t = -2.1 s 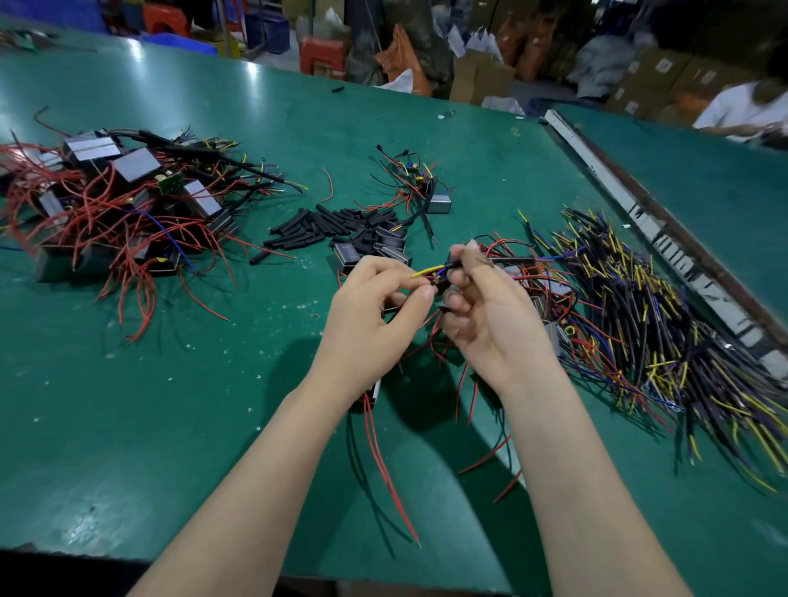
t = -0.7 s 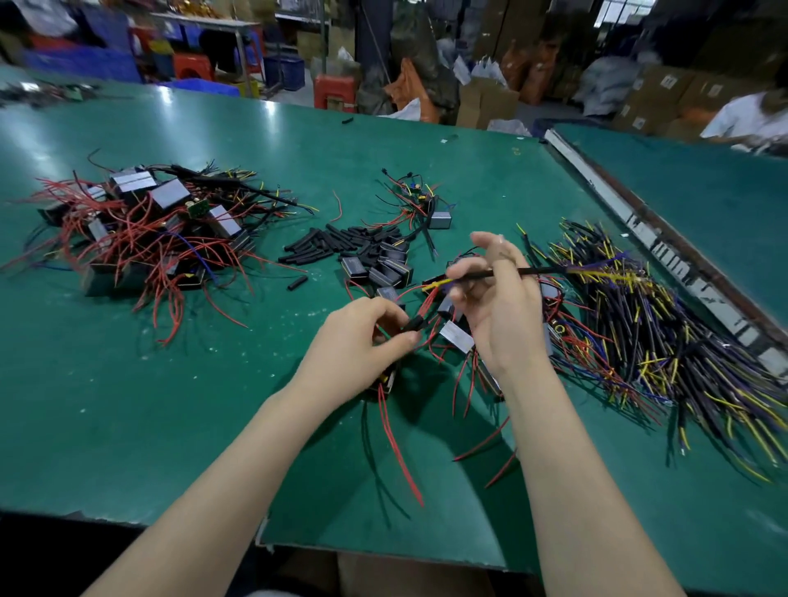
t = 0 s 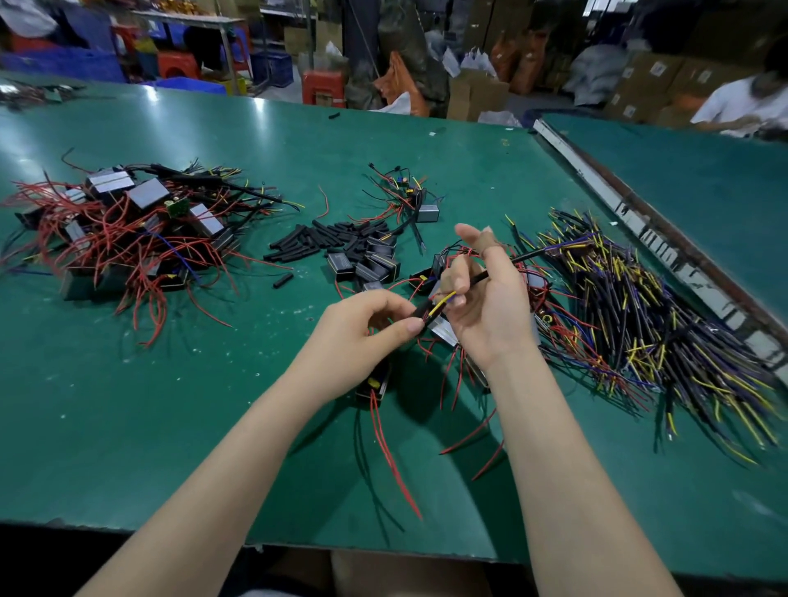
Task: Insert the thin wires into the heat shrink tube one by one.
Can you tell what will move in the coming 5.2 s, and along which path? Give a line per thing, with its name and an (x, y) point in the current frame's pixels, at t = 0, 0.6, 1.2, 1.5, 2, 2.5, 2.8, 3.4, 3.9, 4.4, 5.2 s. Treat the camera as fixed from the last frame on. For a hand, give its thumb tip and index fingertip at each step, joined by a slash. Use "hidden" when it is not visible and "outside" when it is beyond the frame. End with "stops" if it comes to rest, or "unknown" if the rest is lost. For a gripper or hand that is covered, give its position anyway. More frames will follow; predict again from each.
wire harness with black sleeved cable: (437, 305) (446, 299) (423, 302) (425, 304) (419, 298) (383, 273) (376, 285) (379, 263) (382, 267) (387, 263) (376, 283)
left hand: (422, 325)/(419, 322) (432, 315)/(432, 308) (421, 324)/(410, 310) (421, 322)/(411, 309) (420, 310)/(413, 297) (371, 297)/(357, 287) (363, 357)/(354, 333) (369, 293)/(358, 292) (387, 287)/(372, 285) (383, 276)/(371, 281) (376, 303)/(371, 299)
right hand: (479, 229)/(456, 231) (509, 216)/(462, 250) (468, 220)/(443, 268) (454, 223)/(437, 268) (455, 231)/(402, 269) (427, 240)/(404, 252) (427, 243)/(409, 252) (414, 251)/(403, 248) (413, 251)/(401, 244) (406, 258)/(395, 251) (414, 254)/(396, 265)

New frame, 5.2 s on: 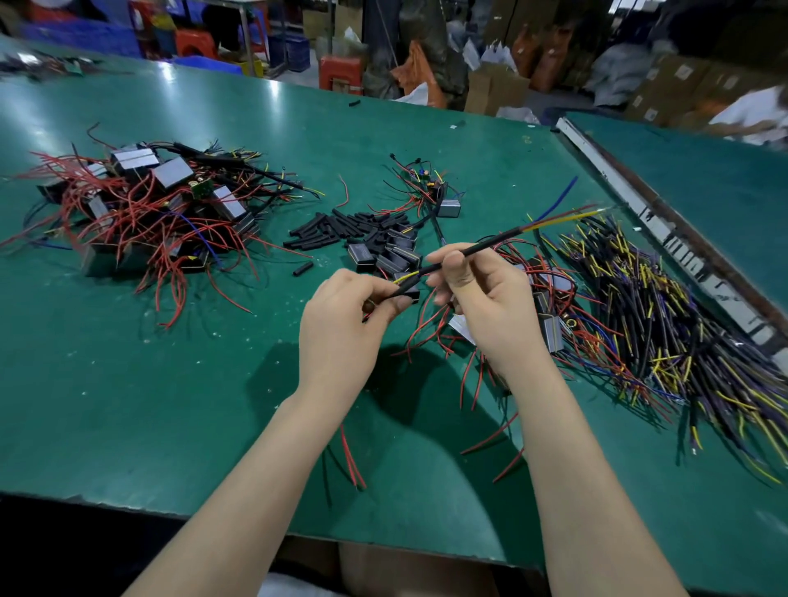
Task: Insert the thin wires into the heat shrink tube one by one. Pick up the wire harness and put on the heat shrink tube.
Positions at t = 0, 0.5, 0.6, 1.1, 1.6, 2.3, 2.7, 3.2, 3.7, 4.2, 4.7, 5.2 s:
wire harness with black sleeved cable: (412, 277) (413, 279) (415, 280) (406, 285) (315, 200) (204, 105) (195, 150) (159, 156) stops
grey module with red and black wires: hidden hidden hidden hidden hidden hidden hidden hidden (503, 371) (503, 371) (454, 326) (378, 358)
left hand: (402, 297)/(397, 293) (421, 292)/(396, 273) (423, 309)/(405, 284) (398, 314)/(393, 303) (336, 241)/(333, 244) (203, 105)/(194, 105) (189, 156)/(185, 159) (332, 193)/(337, 178) (420, 277)/(434, 259) (408, 277)/(419, 261) (434, 247)/(456, 276) (411, 260)/(408, 256)
right hand: (448, 249)/(428, 259) (456, 243)/(436, 259) (459, 245)/(439, 258) (454, 246)/(435, 263) (393, 270)/(375, 251) (301, 222)/(296, 210) (314, 229)/(308, 217) (344, 243)/(338, 244) (519, 246)/(515, 244) (502, 267)/(506, 276) (451, 184)/(443, 170) (417, 240)/(405, 251)

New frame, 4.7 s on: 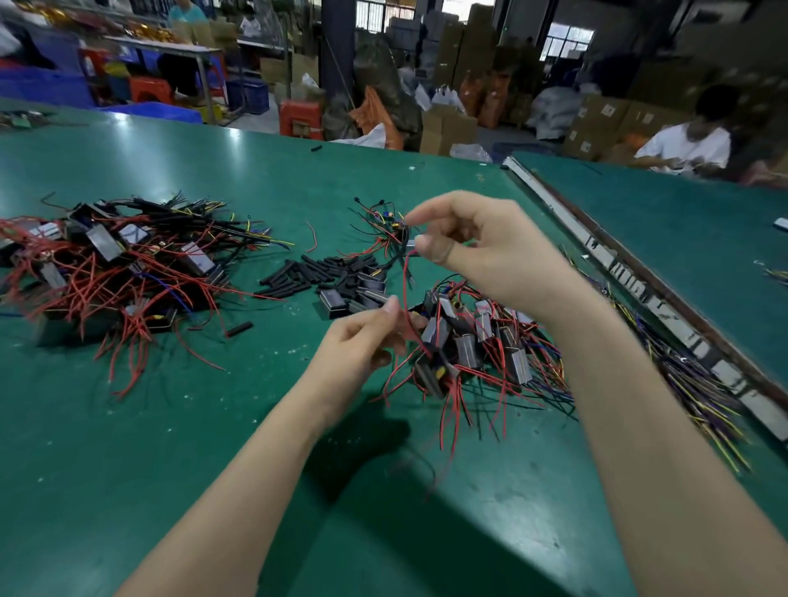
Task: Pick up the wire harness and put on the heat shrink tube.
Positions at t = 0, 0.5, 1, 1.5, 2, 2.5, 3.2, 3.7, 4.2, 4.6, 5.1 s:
grey module with red and black wires: (430, 375) (358, 409) (371, 421) (365, 412) (371, 317) (352, 340) (353, 398) (360, 399) (358, 406) (367, 408) (349, 424)
left hand: (404, 297)/(428, 323) (384, 310)/(381, 305) (388, 332)/(370, 334) (391, 329)/(371, 330) (288, 264)/(287, 276) (272, 263)/(284, 268) (401, 324)/(398, 336) (398, 322)/(396, 337) (407, 329)/(404, 348) (412, 333)/(411, 348) (383, 311)/(383, 357)
right hand: (416, 241)/(408, 229) (388, 289)/(377, 301) (373, 312)/(372, 312) (382, 314)/(381, 321) (476, 267)/(461, 259) (453, 277)/(442, 274) (420, 290)/(418, 296) (425, 287)/(406, 292) (426, 281)/(401, 291) (440, 284)/(449, 289) (418, 291)/(411, 288)

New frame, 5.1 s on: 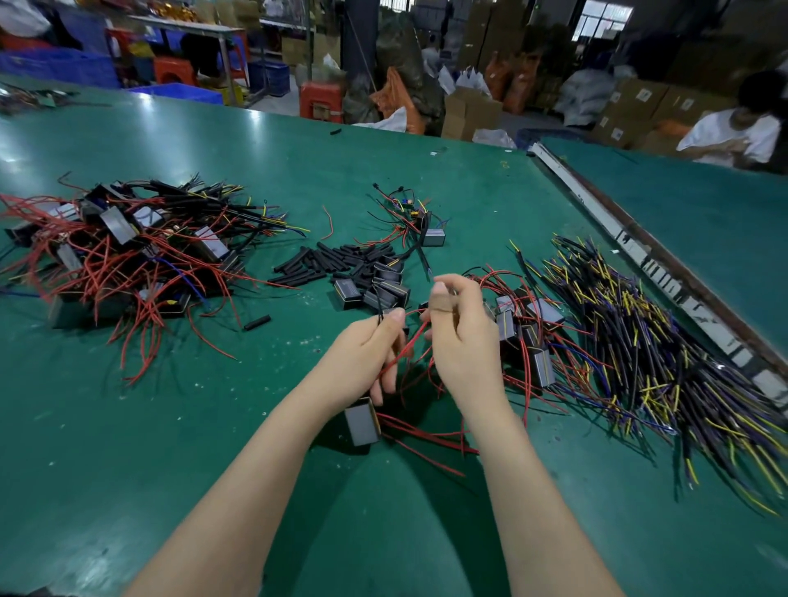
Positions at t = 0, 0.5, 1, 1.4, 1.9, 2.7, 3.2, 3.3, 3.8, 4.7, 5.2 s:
grey module with red and black wires: (362, 422) (358, 433) (363, 420) (338, 415) (306, 373) (303, 377) (304, 384) (302, 390) (302, 425) (310, 407) (308, 408)
black heat shrink tube: hidden hidden hidden hidden hidden hidden hidden hidden (368, 269) (413, 253) (413, 267)
left hand: (401, 306)/(400, 354) (419, 342)/(413, 366) (419, 328)/(425, 351) (381, 326)/(386, 346) (318, 283)/(332, 292) (322, 284)/(338, 286) (335, 292)/(353, 296) (344, 298)/(362, 303) (382, 340)/(404, 350) (366, 319)/(380, 313) (370, 322)/(385, 317)
right hand: (439, 286)/(431, 282) (402, 305)/(392, 309) (428, 292)/(421, 297) (390, 293)/(386, 289) (331, 252)/(323, 249) (324, 276)/(316, 268) (342, 281)/(336, 279) (344, 284)/(344, 282) (364, 273)/(362, 262) (405, 254)/(406, 247) (406, 272)/(424, 238)

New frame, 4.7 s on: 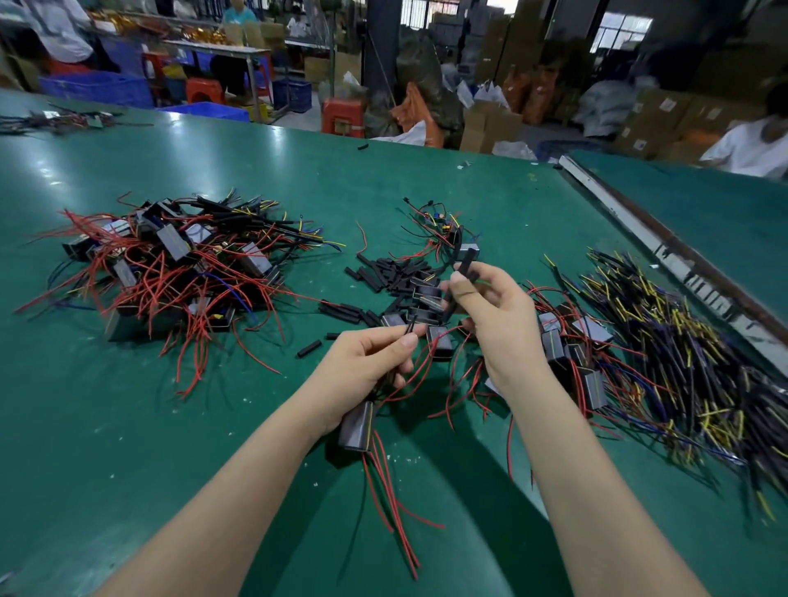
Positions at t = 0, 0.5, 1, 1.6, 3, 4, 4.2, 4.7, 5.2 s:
grey module with red and black wires: (357, 426) (356, 427) (353, 429) (351, 428) (355, 415) (370, 418) (379, 406) (368, 413) (361, 417)
black heat shrink tube: (461, 271) (462, 286) (458, 287) (453, 288) (421, 330) (420, 339) (418, 346) (391, 344) (379, 348)
left hand: (412, 337)/(426, 331) (418, 340)/(433, 336) (419, 340)/(428, 357) (417, 342)/(422, 365) (412, 377)/(405, 330) (419, 356)/(414, 361) (411, 360)/(405, 370) (427, 341)/(407, 360) (417, 344)/(418, 352)
right hand: (452, 272)/(453, 265) (455, 290)/(474, 256) (447, 292)/(467, 264) (440, 292)/(457, 267) (441, 307)/(436, 295) (438, 308)/(435, 307) (452, 297)/(449, 295) (423, 300)/(422, 300) (456, 308)/(452, 308)

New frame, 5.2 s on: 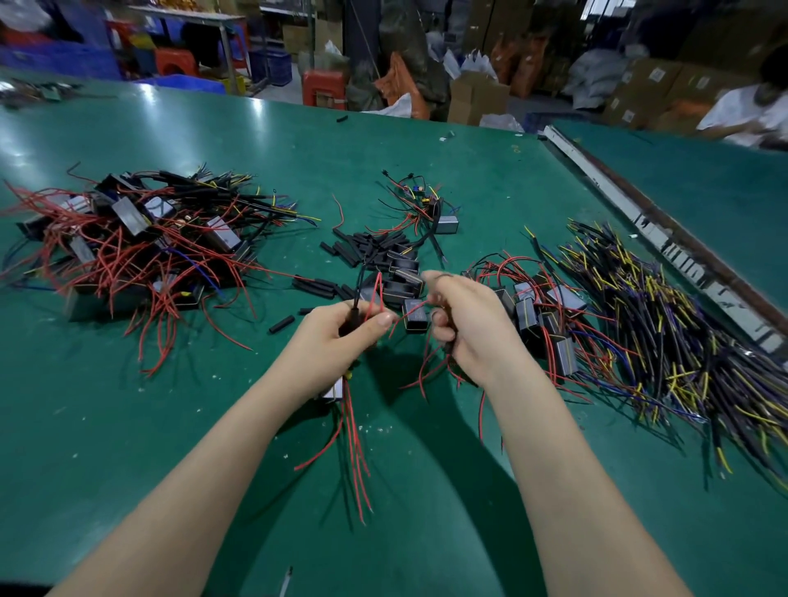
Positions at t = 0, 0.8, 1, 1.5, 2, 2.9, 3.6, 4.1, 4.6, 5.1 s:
grey module with red and black wires: (334, 389) (339, 372) (332, 381) (343, 391) (336, 394) (337, 400) (337, 393) (335, 391) (337, 391) (343, 394)
black heat shrink tube: (351, 320) (349, 304) (341, 310) (348, 321) (351, 317) (361, 337) (347, 328) (346, 324) (346, 322) (351, 327)
black heat shrink tube: hidden (420, 351) (416, 336) (410, 311) (435, 276) (437, 268) (433, 289) (427, 279) (419, 282) (377, 305)
left hand: (389, 315)/(391, 323) (378, 298)/(391, 319) (378, 298)/(384, 314) (393, 318)/(384, 329) (378, 298)/(398, 330) (400, 326)/(411, 346) (386, 313)/(398, 326) (380, 304)/(393, 319) (378, 304)/(390, 319) (390, 330)/(376, 309)
right hand: (429, 278)/(425, 278) (402, 270)/(400, 291) (409, 260)/(394, 272) (414, 289)/(418, 267) (437, 256)/(452, 252) (446, 245)/(458, 238) (440, 258)/(447, 254) (444, 257)/(458, 260) (430, 260)/(445, 257) (365, 299)/(389, 275)

